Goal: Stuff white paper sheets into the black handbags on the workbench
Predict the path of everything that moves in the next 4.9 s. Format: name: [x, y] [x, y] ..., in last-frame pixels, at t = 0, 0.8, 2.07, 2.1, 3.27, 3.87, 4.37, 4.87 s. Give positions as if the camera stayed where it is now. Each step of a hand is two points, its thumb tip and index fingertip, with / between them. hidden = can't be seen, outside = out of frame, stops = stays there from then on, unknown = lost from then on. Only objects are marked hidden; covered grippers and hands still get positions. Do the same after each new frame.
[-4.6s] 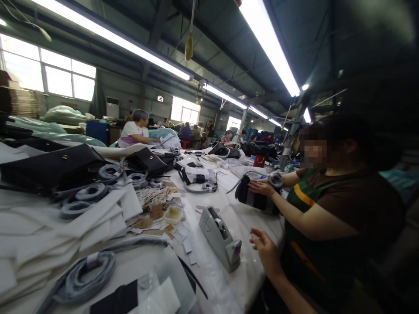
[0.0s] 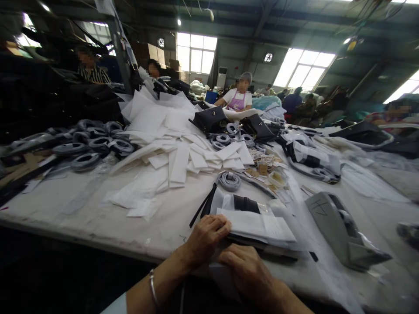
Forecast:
left hand: [225, 232]/[232, 226] [222, 216]/[224, 212] [221, 220]/[227, 210] [221, 220]/[226, 210] [221, 219]/[227, 220] [222, 231]/[229, 227] [221, 235]/[228, 238] [216, 242]/[229, 236]
right hand: [229, 255]/[221, 263] [229, 205]/[230, 209] unknown

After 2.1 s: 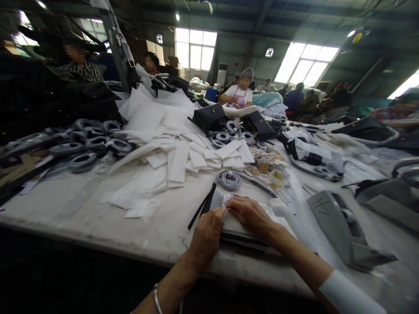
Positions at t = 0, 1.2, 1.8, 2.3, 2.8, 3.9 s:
left hand: [220, 221]/[226, 210] [221, 220]/[227, 220] [221, 232]/[228, 228] [221, 236]/[228, 239] [216, 243]/[228, 237] [222, 220]/[224, 218]
right hand: [230, 208]/[226, 211] [231, 198]/[230, 197] [229, 241]/[221, 241] [236, 265]/[225, 261] [233, 259]/[219, 256] [231, 210]/[234, 212]

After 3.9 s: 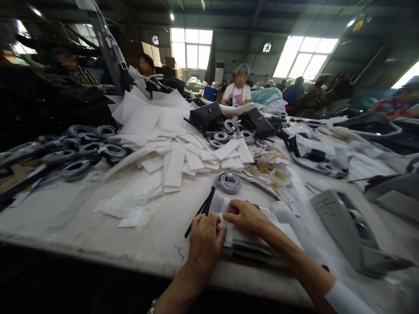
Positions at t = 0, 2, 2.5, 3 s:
strip of clear tape: hidden [392, 240] [388, 255] hidden
right hand: [230, 216]/[232, 217] [410, 251]/[414, 246] [386, 258]/[398, 271] [344, 241]/[343, 246]

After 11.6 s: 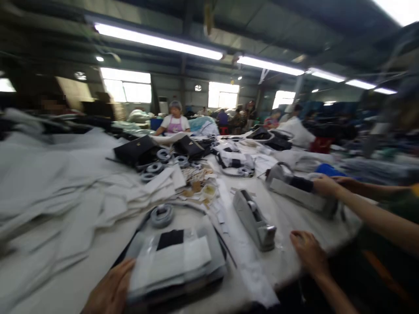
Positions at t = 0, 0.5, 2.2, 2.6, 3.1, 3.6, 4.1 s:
black handbag wrapped in white foam: [175, 260] [174, 260] [198, 265] [191, 267] [193, 272] stops
small white hang tag: hidden hidden hidden [214, 209] [215, 209] [164, 211] [110, 234]
left hand: [133, 272]/[142, 261] [145, 308]/[143, 265] [136, 243]/[130, 258] [133, 236]/[128, 258] [128, 235]/[124, 250] [115, 236]/[129, 225] [101, 248]/[126, 241]
right hand: [295, 234]/[290, 234] [179, 300]/[174, 255] unknown

